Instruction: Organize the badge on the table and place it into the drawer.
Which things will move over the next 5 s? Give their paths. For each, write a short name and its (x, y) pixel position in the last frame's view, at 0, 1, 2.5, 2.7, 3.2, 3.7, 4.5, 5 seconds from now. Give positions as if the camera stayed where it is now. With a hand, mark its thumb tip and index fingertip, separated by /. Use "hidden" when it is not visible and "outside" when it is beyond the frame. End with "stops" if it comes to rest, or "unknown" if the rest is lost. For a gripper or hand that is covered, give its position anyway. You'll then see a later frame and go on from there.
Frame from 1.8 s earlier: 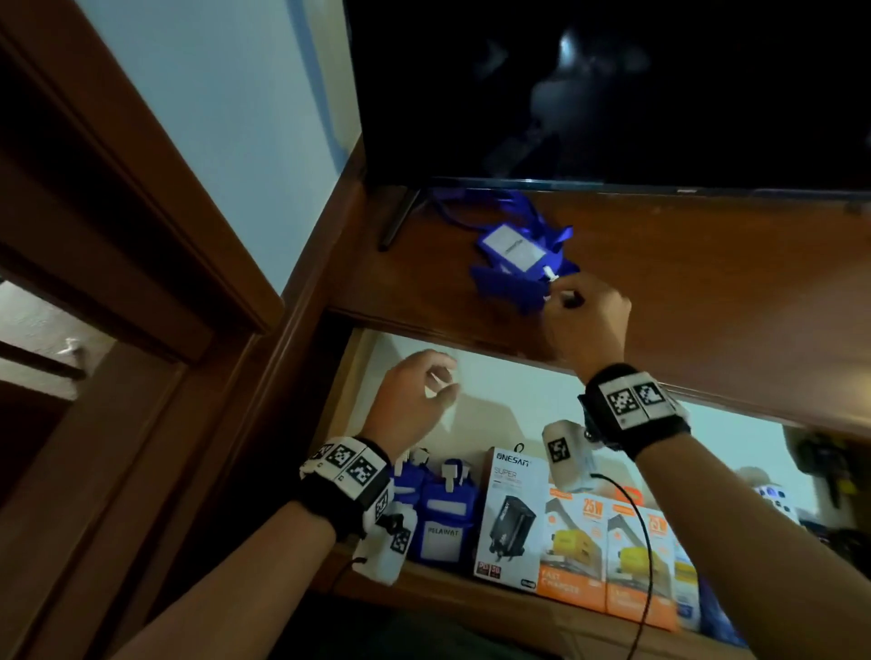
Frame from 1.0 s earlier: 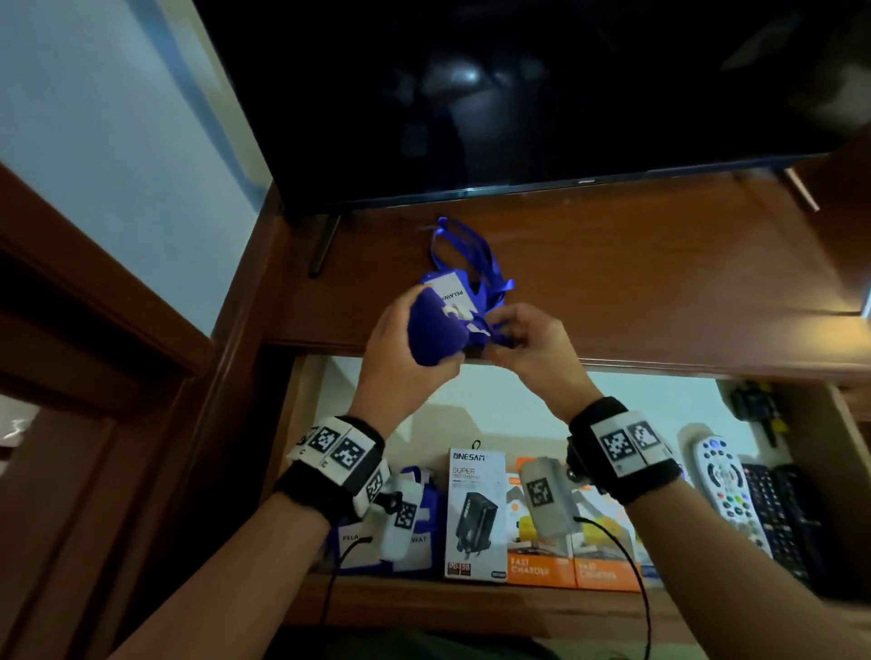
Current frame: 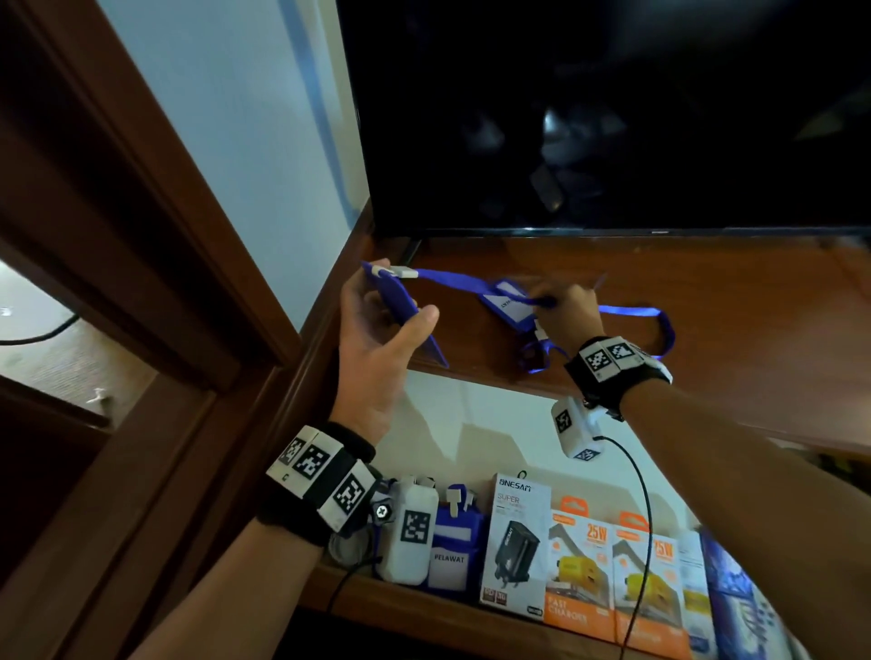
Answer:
blue badge holder with lanyard: (404, 312) (389, 322) (387, 271) (413, 292) (525, 394) (541, 450) (546, 476) (542, 421)
blue badge holder with lanyard: hidden (554, 324) (643, 321) (606, 323) (595, 331) stops
left hand: (435, 311)/(395, 266) (409, 311)/(373, 282) (402, 242)/(376, 240) (422, 260)/(416, 261) (523, 368)/(553, 368) (555, 425)/(566, 417) (555, 449)/(546, 442) (517, 389)/(518, 388)
right hand: (550, 311)/(533, 305) (563, 356)/(536, 311) (623, 306)/(635, 325) (616, 323)/(618, 324) (582, 351)/(569, 353) (577, 430)/(584, 422) (560, 390)/(569, 421) (549, 408)/(553, 426)

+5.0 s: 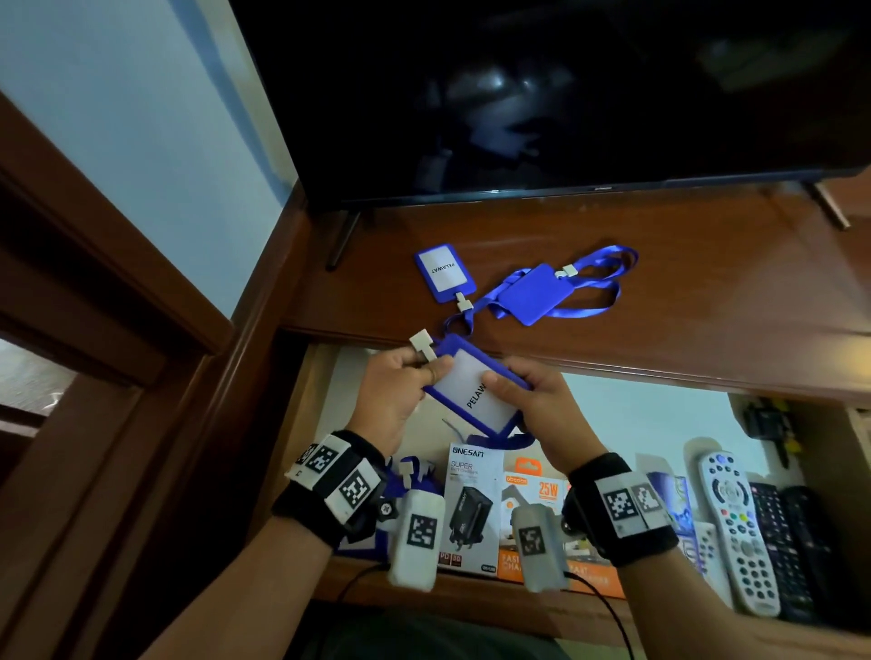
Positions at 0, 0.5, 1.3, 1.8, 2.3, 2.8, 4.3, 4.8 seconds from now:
blue badge holder with lanyard: (476, 388) (470, 425) (417, 329) (411, 323) (446, 380) (477, 433) (469, 432) (451, 391)
left hand: (451, 358)/(451, 357) (443, 435)/(448, 422) (403, 340)/(400, 334) (399, 337)/(394, 330) (439, 379)/(427, 387) (452, 411)/(458, 410) (443, 408)/(459, 399) (427, 382)/(438, 366)
right hand: (480, 375)/(489, 391) (469, 407)/(486, 421) (468, 401)/(468, 420) (491, 383)/(485, 397) (464, 390)/(472, 413) (473, 386)/(486, 406) (461, 398)/(465, 409) (434, 398)/(439, 397)

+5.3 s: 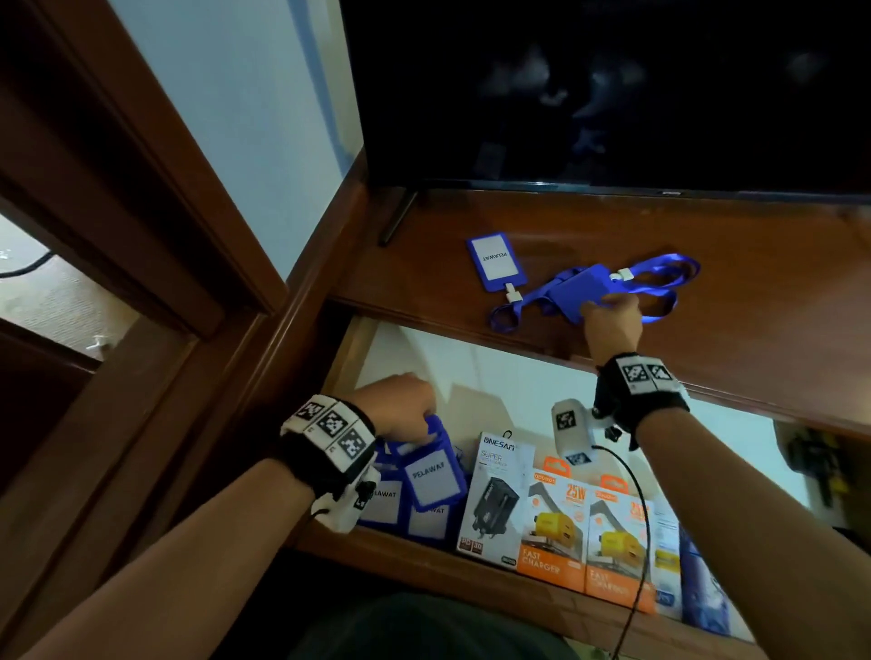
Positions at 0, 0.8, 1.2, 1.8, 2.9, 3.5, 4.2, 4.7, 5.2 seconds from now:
blue badge holder with lanyard: (430, 469) (437, 501) stops
blue badge holder with lanyard: (582, 291) (623, 292) (646, 293) (554, 370) (476, 377) (494, 439) (498, 422) (491, 353) (518, 433)
left hand: (428, 434)/(411, 432) (406, 467)/(392, 456) (394, 465)/(390, 444) (412, 445)/(414, 421) (466, 328)/(473, 305) (463, 434)/(481, 408) (475, 407)/(475, 402) (462, 355)/(464, 356) (483, 413)/(470, 415)

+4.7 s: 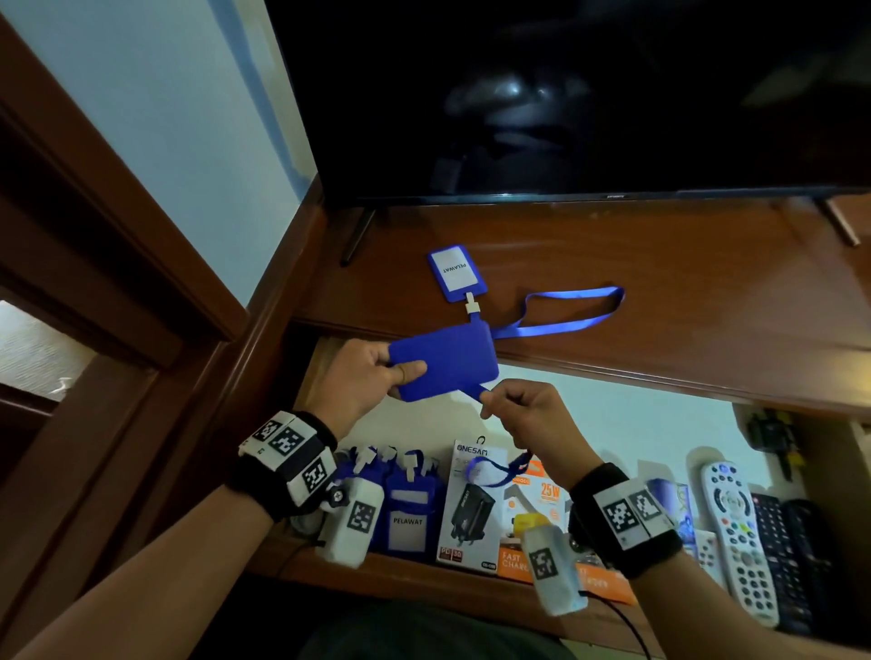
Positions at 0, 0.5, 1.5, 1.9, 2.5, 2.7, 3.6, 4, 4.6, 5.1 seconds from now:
blue badge holder with lanyard: (444, 361) (474, 436) (451, 378) (451, 414) (461, 404) (452, 404) (411, 510) stops
blue badge holder with lanyard: (457, 272) (457, 272) (457, 272) (457, 272) (457, 272) (457, 272) (452, 270) (456, 272) (497, 311) (477, 411)
left hand: (422, 365)/(423, 366) (447, 420)/(433, 423) (424, 365)/(413, 377) (430, 406)/(444, 402) (423, 359)/(431, 335) (443, 393)/(442, 378) (405, 512)/(397, 492) (407, 517)/(409, 475) (415, 410)/(408, 402) (476, 400)/(473, 391)
right hand: (484, 393)/(487, 418) (473, 389)/(481, 396) (442, 413)/(451, 438) (453, 405)/(463, 424) (459, 399)/(469, 418) (456, 398)/(453, 411) (455, 288)/(466, 264) (446, 298)/(453, 282) (496, 329)/(516, 311) (477, 407)/(491, 409)

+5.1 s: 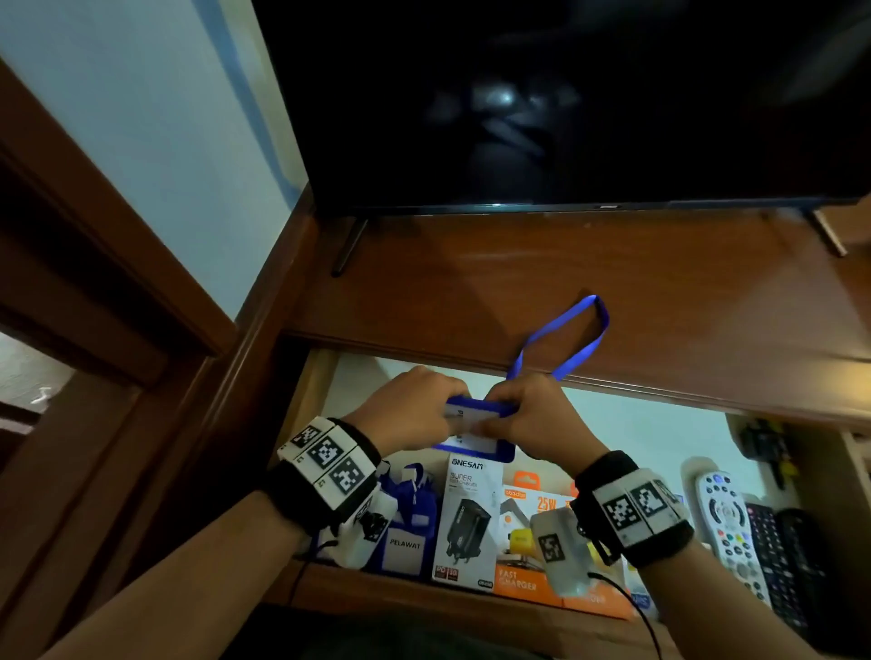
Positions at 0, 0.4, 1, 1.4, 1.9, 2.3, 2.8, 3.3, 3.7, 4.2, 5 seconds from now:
blue badge holder with lanyard: (474, 427) (448, 387) (411, 434) (411, 427) (407, 418) (413, 439) (399, 388) (384, 351) (387, 345) (359, 318) (340, 295)
left hand: (473, 416)/(470, 406) (439, 379)/(439, 376) (419, 421)/(425, 369) (394, 420)/(396, 388) (386, 410)/(392, 359) (395, 436)/(395, 423) (377, 395)/(377, 381) (368, 364)/(364, 355) (365, 358)/(366, 345) (338, 344)/(336, 328) (328, 320)/(324, 309)
right hand: (474, 423)/(488, 426) (496, 376)/(502, 393) (397, 415)/(405, 428) (398, 422)/(403, 427) (422, 400)/(426, 419) (419, 412)/(444, 433) (423, 411)/(418, 408) (415, 427)/(425, 435) (471, 422)/(465, 433) (454, 427)/(469, 451) (464, 424)/(464, 441)

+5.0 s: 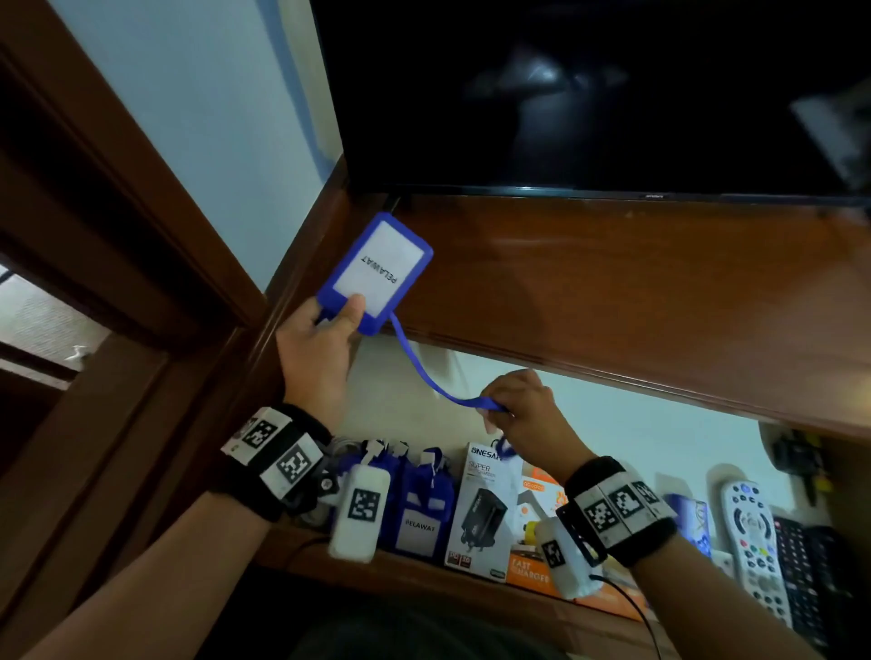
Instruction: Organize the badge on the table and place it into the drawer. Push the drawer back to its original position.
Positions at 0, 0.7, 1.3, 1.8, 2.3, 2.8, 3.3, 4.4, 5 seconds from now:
blue badge holder with lanyard: (376, 274) (452, 412) (446, 320) (452, 427) (455, 413) (438, 407) (360, 501) (374, 523) (371, 501)
wooden drawer with white bottom: (582, 483) (582, 483) (582, 483) (582, 483) (582, 483) (582, 483) (582, 483) (582, 483) (563, 499)
left hand: (360, 298)/(356, 286) (428, 401)/(426, 399) (415, 339)/(423, 319) (429, 407)/(423, 406) (419, 403)/(434, 381) (399, 413)/(413, 393) (352, 472)/(354, 481) (425, 494)/(440, 456) (511, 649)/(508, 593)
right hand: (489, 413)/(488, 431) (477, 324)/(476, 343) (449, 376)/(467, 406) (439, 389)/(454, 416) (430, 403)/(443, 418) (425, 422)/(425, 435) (539, 513)/(539, 533) (568, 592)/(598, 620) (578, 648)/(577, 621)

